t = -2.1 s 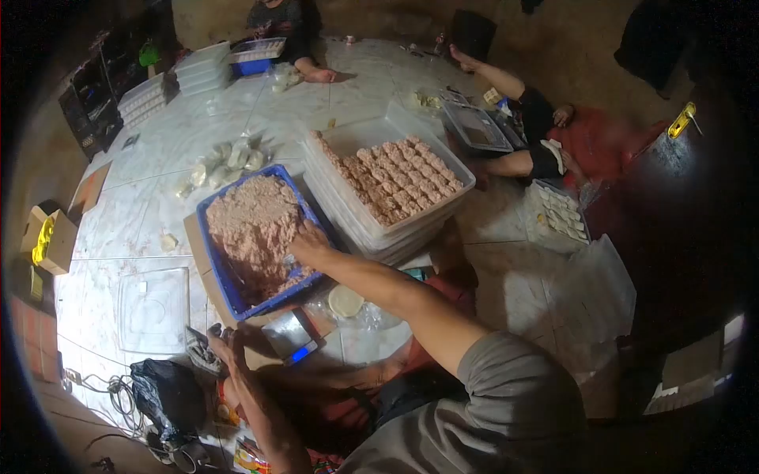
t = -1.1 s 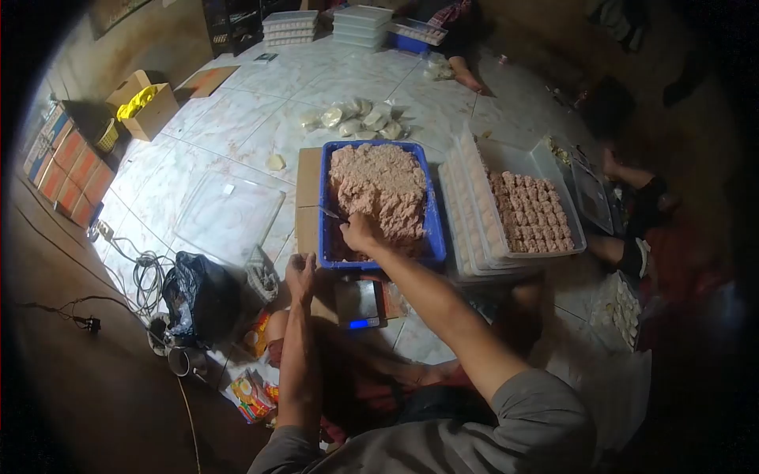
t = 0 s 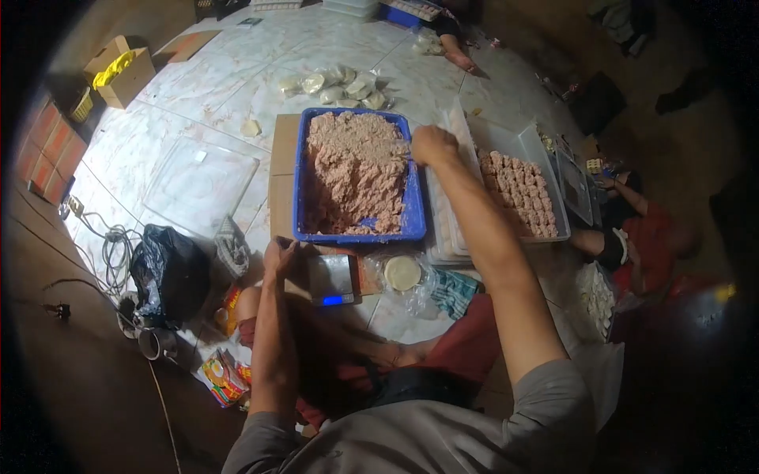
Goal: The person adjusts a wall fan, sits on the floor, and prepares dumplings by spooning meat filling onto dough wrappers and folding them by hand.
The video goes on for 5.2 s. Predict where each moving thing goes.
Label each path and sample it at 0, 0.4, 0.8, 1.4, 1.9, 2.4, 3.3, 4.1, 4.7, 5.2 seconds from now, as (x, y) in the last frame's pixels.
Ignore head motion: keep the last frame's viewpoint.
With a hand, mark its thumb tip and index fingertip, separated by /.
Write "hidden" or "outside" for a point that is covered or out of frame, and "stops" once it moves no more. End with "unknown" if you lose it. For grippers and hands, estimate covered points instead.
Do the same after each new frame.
blue tub of meat filling: (358, 175) (358, 175) (358, 175) (356, 174) (350, 176) (324, 147) (317, 161) (347, 162) (351, 158) (347, 155)
silver metal fork: (407, 150) (383, 145) (359, 139) (310, 130) stops
dark-handled spoon: hidden (380, 135) (365, 136) (340, 139) stops
left hand: (296, 240)/(288, 244) (299, 248)/(291, 245) (298, 248)/(288, 243) (276, 250)/(266, 248) (280, 253)/(269, 247) (275, 255)/(268, 252) (292, 254)/(274, 229) (296, 256)/(271, 230) (289, 255)/(271, 255) (294, 255)/(268, 250)
right hand: (421, 147)/(421, 142) (388, 132)/(388, 133) (367, 146)/(369, 145) (416, 236)/(425, 233) (404, 240)/(416, 240) (287, 217)/(301, 219) (370, 101)/(370, 108) (402, 199)/(390, 201) (383, 204)/(376, 210) (384, 195)/(386, 194)

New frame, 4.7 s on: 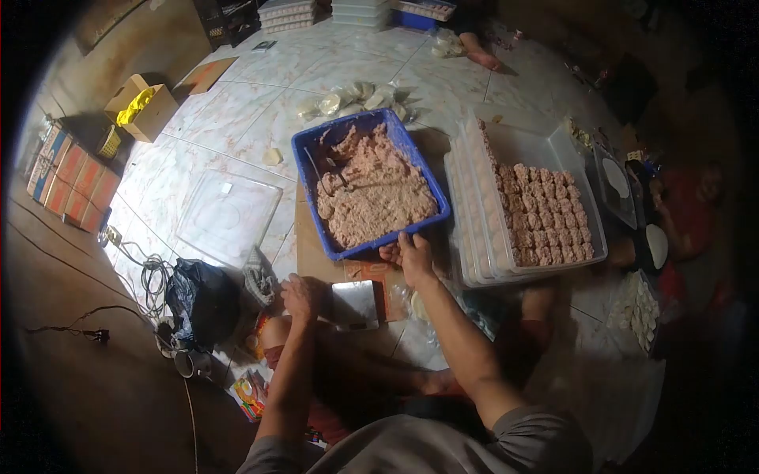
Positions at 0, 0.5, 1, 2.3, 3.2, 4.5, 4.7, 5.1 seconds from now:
blue tub of meat filling: (369, 184) (365, 180) (371, 191) (360, 203) (359, 197) (352, 188) stops
left hand: (314, 283)/(296, 284) (319, 284)/(293, 280) (314, 281)/(293, 279) (306, 281)/(295, 277) stops
right hand: (402, 232)/(396, 238) (404, 222)/(406, 219) (388, 248)/(388, 247) (375, 266)/(375, 267) (385, 255)/(376, 268) (381, 275)/(380, 275) (398, 245)/(400, 244) (332, 219)/(335, 219)

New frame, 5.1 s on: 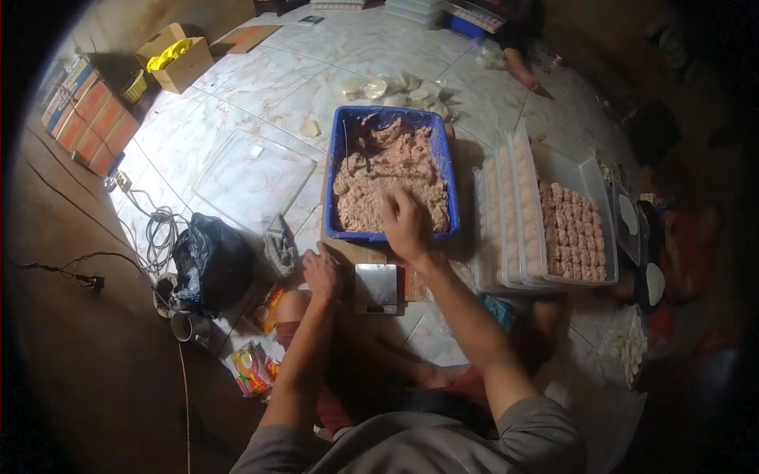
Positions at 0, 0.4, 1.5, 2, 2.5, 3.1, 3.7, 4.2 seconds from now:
silver metal fork: (345, 142) (337, 138) (440, 225) (448, 229) (447, 208) (463, 235) stops
dark-handled spoon: (365, 154) (363, 154) (357, 156) (338, 199) (329, 220) (323, 223) stops
left hand: (331, 256)/(319, 246) (329, 255)/(318, 244) (383, 140)/(358, 149) (331, 186)/(316, 185) (332, 217)/(317, 224) (337, 262)/(329, 260) (350, 264)/(344, 266) (349, 263)/(339, 260)
right hand: (385, 197)/(387, 198) (334, 153)/(342, 153) (444, 236)/(442, 236) (450, 238)/(446, 236) (454, 226)/(452, 223) (383, 305)/(381, 277) (384, 298)/(386, 272) (418, 310)/(422, 306)

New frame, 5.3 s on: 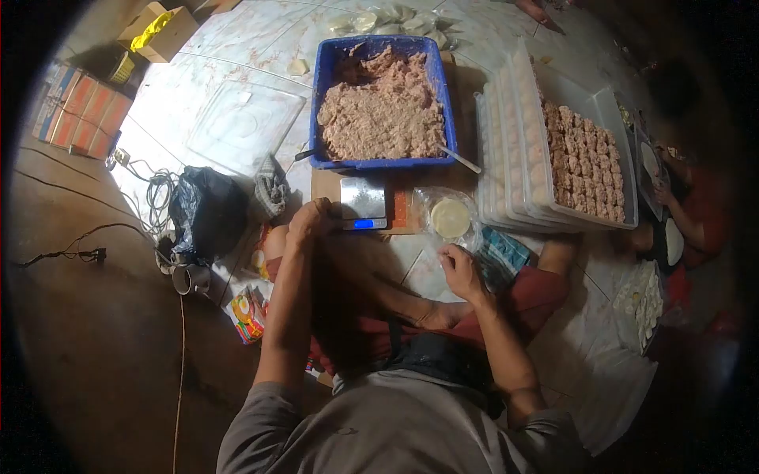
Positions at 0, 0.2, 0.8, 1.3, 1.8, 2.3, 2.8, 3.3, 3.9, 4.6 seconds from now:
silver metal fork: (460, 159) (460, 159) (460, 159) (460, 159) (460, 159) (460, 159) (438, 146) (453, 108) (432, 127) (411, 128)
round dumpling wrapper: hidden hidden (449, 218) (449, 218) (448, 215) (436, 227) (385, 232) (370, 200) (371, 204) (387, 217)
left hand: (341, 221)/(327, 213) (341, 221)/(329, 216) (357, 221)/(342, 209) (346, 220)/(337, 215) (341, 222)/(327, 223) (392, 209)/(409, 226) (394, 216)/(399, 219) (363, 172)/(365, 170) (370, 181)/(374, 189) (392, 211)/(394, 213)
right hand: (444, 256)/(443, 252) (446, 255)/(444, 252) (453, 240)/(460, 218) (456, 234)/(455, 221) (455, 233)/(456, 220) (441, 240)/(439, 230) (446, 157)/(445, 162) (456, 109)/(458, 107) (431, 128)/(431, 129) (412, 137)/(417, 140)

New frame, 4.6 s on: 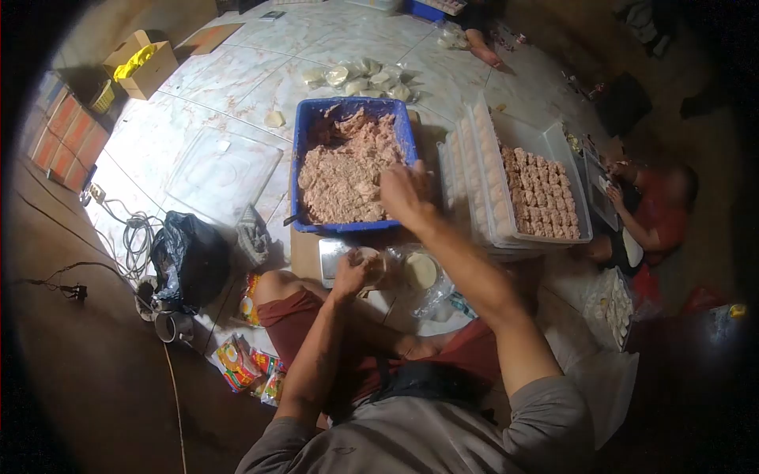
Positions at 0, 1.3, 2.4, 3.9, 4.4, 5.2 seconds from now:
silver metal fork: (388, 180) (390, 264) (384, 236) (427, 262) (415, 269) (417, 273)
round dumpling wrapper: (368, 262) (360, 257) (354, 248) (370, 263) stops
left hand: (372, 256)/(374, 257) (319, 239)/(360, 228) (311, 233)/(358, 216) (399, 268)/(388, 251) (404, 260)/(387, 249) (410, 266)/(386, 244)
right hand: (390, 188)/(394, 190) (418, 275)/(407, 265) (412, 246)/(406, 240) (432, 276)/(423, 271) (429, 296)/(417, 290) (432, 299)/(421, 292)

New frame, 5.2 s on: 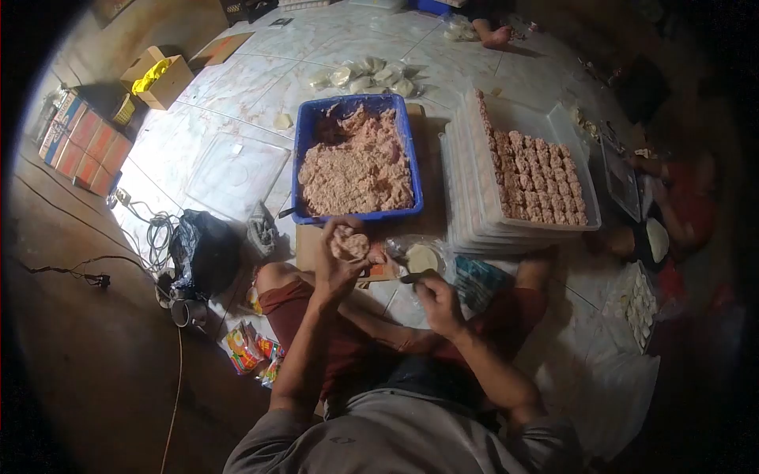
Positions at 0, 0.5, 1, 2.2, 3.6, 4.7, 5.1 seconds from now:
silver metal fork: (403, 262) (395, 261) (398, 254) (413, 260) (375, 181) (415, 207) (415, 207)
round dumpling wrapper: (350, 244) (366, 249) (368, 251) (367, 260) (370, 256) (557, 145) (560, 144)
left hand: (385, 252)/(362, 230) (396, 259)/(371, 240) (381, 259)/(371, 245) (386, 270)/(377, 254) (388, 267)/(380, 246) (375, 245)/(372, 240) (297, 235)/(297, 231)
right hand: (417, 288)/(405, 280) (407, 285)/(400, 278) (423, 269)/(417, 260) (430, 280)/(424, 271) (385, 188)/(391, 189) (563, 139)/(560, 136) (556, 131)/(559, 132)

